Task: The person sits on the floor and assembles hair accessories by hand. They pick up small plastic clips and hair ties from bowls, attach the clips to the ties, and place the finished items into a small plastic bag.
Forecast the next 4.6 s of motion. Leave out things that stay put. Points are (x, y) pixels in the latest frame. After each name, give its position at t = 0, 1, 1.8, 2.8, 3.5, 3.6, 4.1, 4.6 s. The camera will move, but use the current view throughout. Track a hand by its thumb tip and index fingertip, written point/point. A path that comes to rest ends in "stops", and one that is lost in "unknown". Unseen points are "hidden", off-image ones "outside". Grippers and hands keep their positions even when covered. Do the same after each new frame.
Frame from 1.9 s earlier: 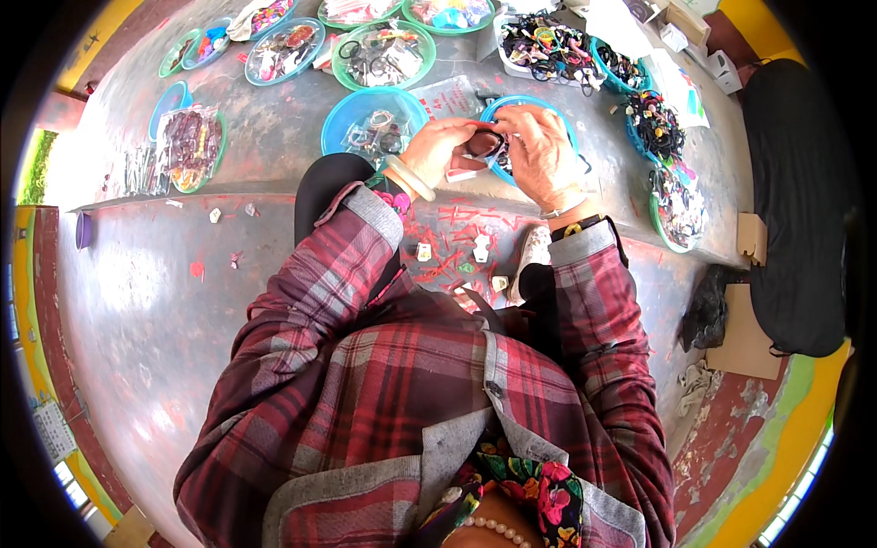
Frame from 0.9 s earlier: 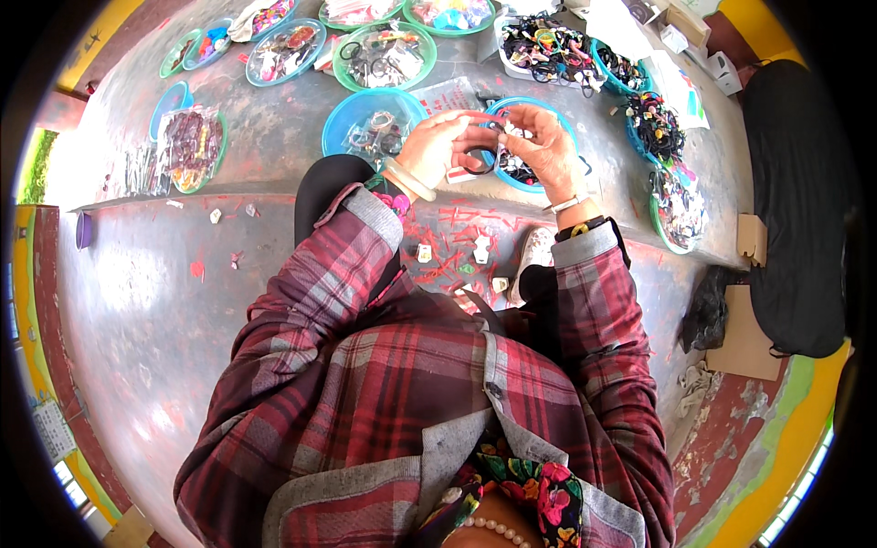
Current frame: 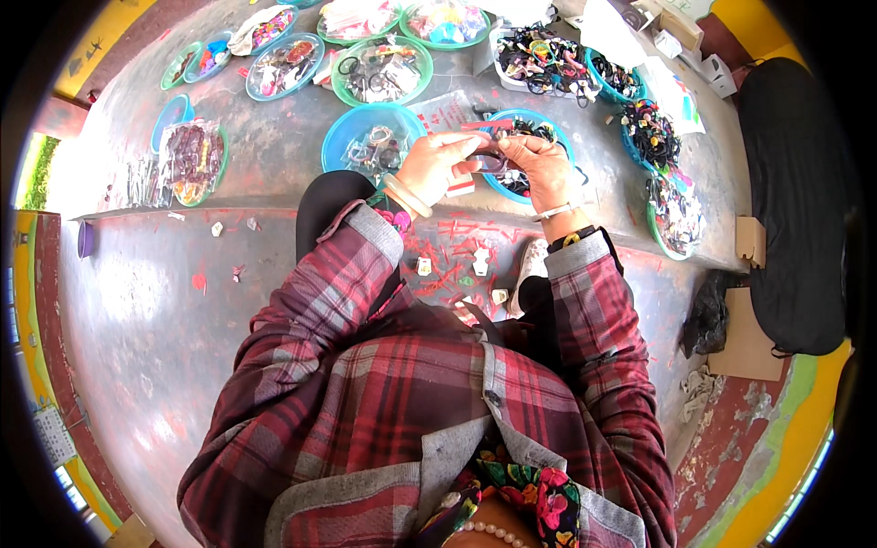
left hand: (471, 141)/(484, 140) (476, 157)/(487, 150) (478, 169)/(488, 160) (477, 157)/(487, 155) (474, 157)/(479, 155) (475, 159)/(481, 153) (479, 169)/(487, 160) (473, 156)/(486, 152)
right hand: (502, 144)/(499, 144) (491, 153)/(491, 148) (493, 161)/(495, 159) (500, 150)/(498, 146) (490, 158)/(490, 153) (490, 159)/(491, 154) (492, 161)/(497, 161) (494, 154)/(497, 154)

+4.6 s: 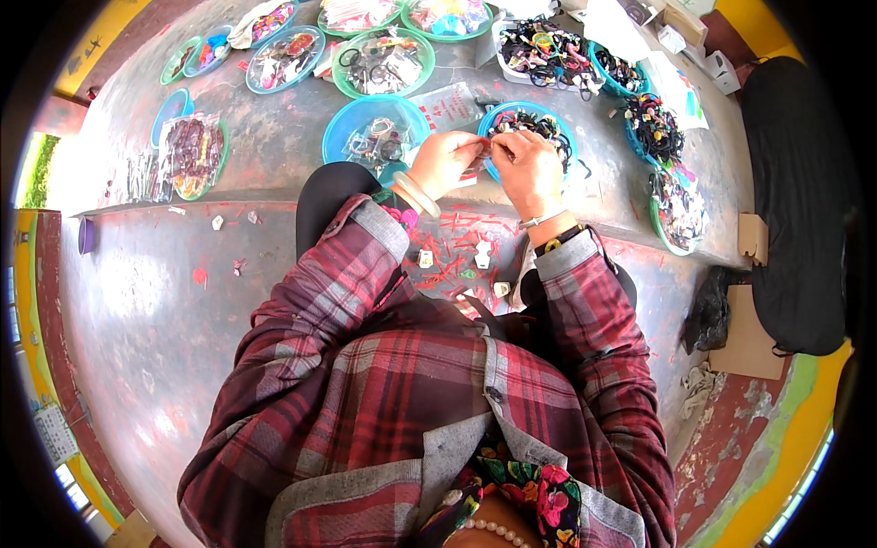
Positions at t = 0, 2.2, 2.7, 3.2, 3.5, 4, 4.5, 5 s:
black hair tie in a clear wrapper: (480, 160) (450, 150) (450, 147) (455, 154) (475, 161) (489, 172) (488, 179) (491, 181)
left hand: (476, 148)/(489, 144) (444, 117)/(453, 120) (444, 118)/(454, 120) (448, 120)/(459, 124) (454, 123)/(468, 127) (475, 137)/(485, 143) (478, 143)/(487, 147) (473, 137)/(487, 142)
right hand: (498, 146)/(500, 146) (477, 233)/(465, 227) (481, 238)/(459, 229) (488, 201)/(479, 193) (500, 162)/(502, 155) (508, 154)/(507, 155) (509, 156)/(504, 144) (515, 155)/(509, 148)

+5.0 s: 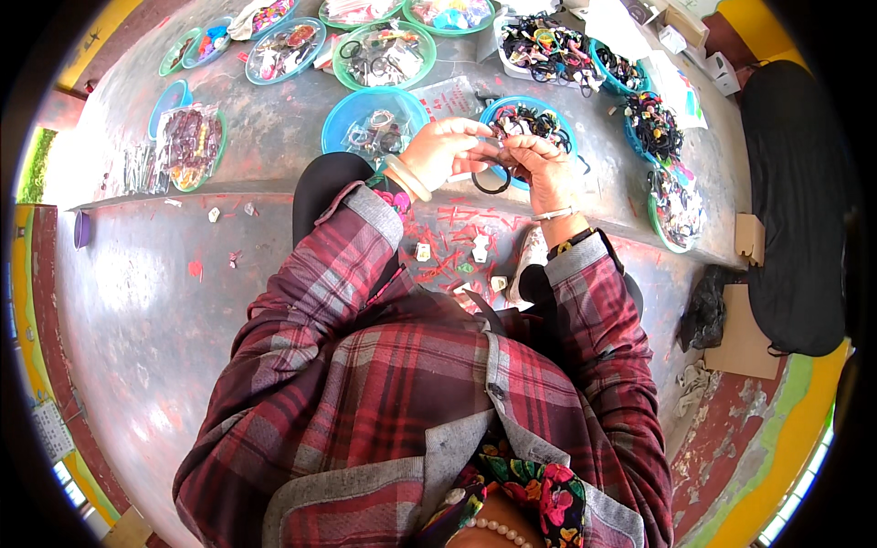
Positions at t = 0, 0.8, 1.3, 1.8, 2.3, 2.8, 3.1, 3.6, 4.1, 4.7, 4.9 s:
black hair tie in a clear wrapper: (491, 174) (486, 165) (490, 166) (493, 171) (504, 166) (432, 127) (394, 120) stops
stack of small plastic bags with a red stripe: (459, 175) (459, 175) (459, 175) (459, 175) (459, 175) (459, 175) (459, 175) (459, 175) (479, 128) (476, 138) (520, 123)
left hand: (474, 129)/(488, 134) (484, 136)/(485, 142) (482, 133)/(488, 144) (489, 147)/(488, 147) (485, 138)/(487, 144) (406, 109)/(410, 110) (362, 110)/(360, 112) (443, 163)/(438, 166) (461, 161)/(431, 154) (448, 156)/(441, 158) (465, 147)/(462, 144)
right hand: (516, 147)/(510, 140) (509, 143)/(505, 134) (511, 142)/(505, 138) (506, 146)/(501, 144) (520, 137)/(516, 139) (540, 127)/(528, 135) (543, 128)/(530, 137) (542, 125)/(529, 134) (541, 123)/(528, 134) stops

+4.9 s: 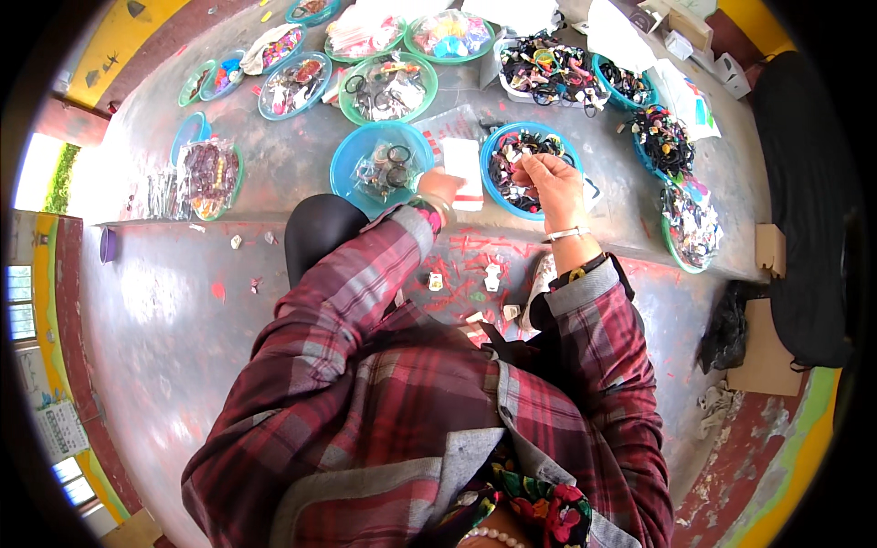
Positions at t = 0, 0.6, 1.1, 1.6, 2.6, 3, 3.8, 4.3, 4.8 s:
stack of small plastic bags with a red stripe: (463, 174) (422, 247) (409, 250) (420, 248) (421, 254) (419, 254) (425, 257) stops
left hand: (465, 180)/(463, 176) (473, 206)/(480, 198) (475, 207)/(481, 200) (478, 208)/(487, 203) (476, 206)/(486, 201) (476, 206)/(486, 203) (478, 208)/(489, 205) (479, 210)/(490, 199) (477, 204)/(489, 193)
right hand: (522, 154)/(516, 163) (496, 173)/(501, 175) (488, 192)/(487, 166) (492, 192)/(491, 171) (492, 190)/(493, 186) (495, 191)/(492, 181) stops

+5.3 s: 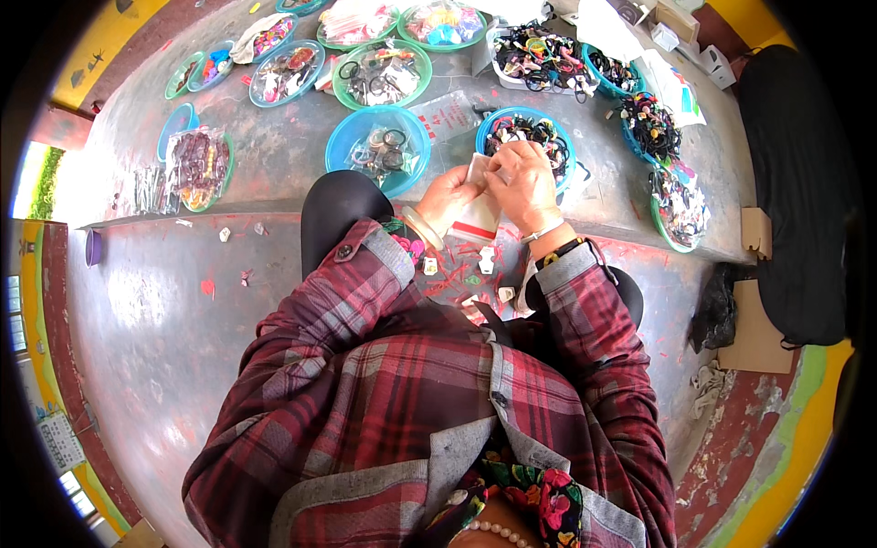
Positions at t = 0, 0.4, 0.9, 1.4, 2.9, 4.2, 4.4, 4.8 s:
stack of small plastic bags with a red stripe: (477, 200) (476, 200) (481, 197) (477, 208) hidden (457, 193) stops
clear plastic bag with a red strip: hidden hidden (483, 189) (493, 186) (514, 154) (492, 150) stops
left hand: (485, 182)/(493, 176) (481, 184)/(490, 175) (489, 194)/(498, 175) (490, 208)/(501, 184) (492, 167)/(478, 129) (479, 166)/(481, 167) stops
right hand: (495, 172)/(496, 166) (494, 176)/(493, 174) (497, 166)/(501, 165) (508, 157)/(514, 159) (546, 140)/(538, 141) (503, 165)/(496, 164) (503, 165)/(498, 164) (502, 166)/(503, 167)

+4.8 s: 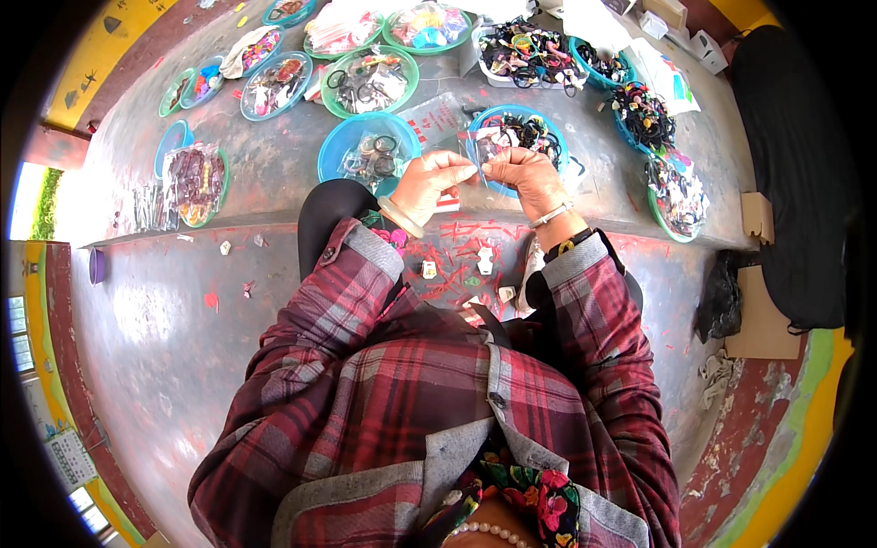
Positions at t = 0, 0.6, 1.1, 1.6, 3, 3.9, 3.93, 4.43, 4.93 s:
clear plastic bag with a red strip: (480, 152) (478, 157) (475, 150) (473, 150) (479, 157) (474, 171) stops
left hand: (469, 167)/(472, 169) (466, 167)/(469, 168) (457, 152)/(455, 152) (476, 169)/(484, 167) (470, 168)/(475, 169) (463, 165)/(467, 165) (462, 163)/(468, 165) (464, 160)/(477, 158) (463, 160)/(481, 158)
right hand: (489, 167)/(490, 167) (478, 175)/(486, 172) (482, 166)/(487, 171) (488, 171)/(495, 167) (501, 157)/(497, 142) (497, 163)/(491, 166) (497, 165)/(490, 167) (499, 169)/(491, 176) (497, 168)/(488, 175)

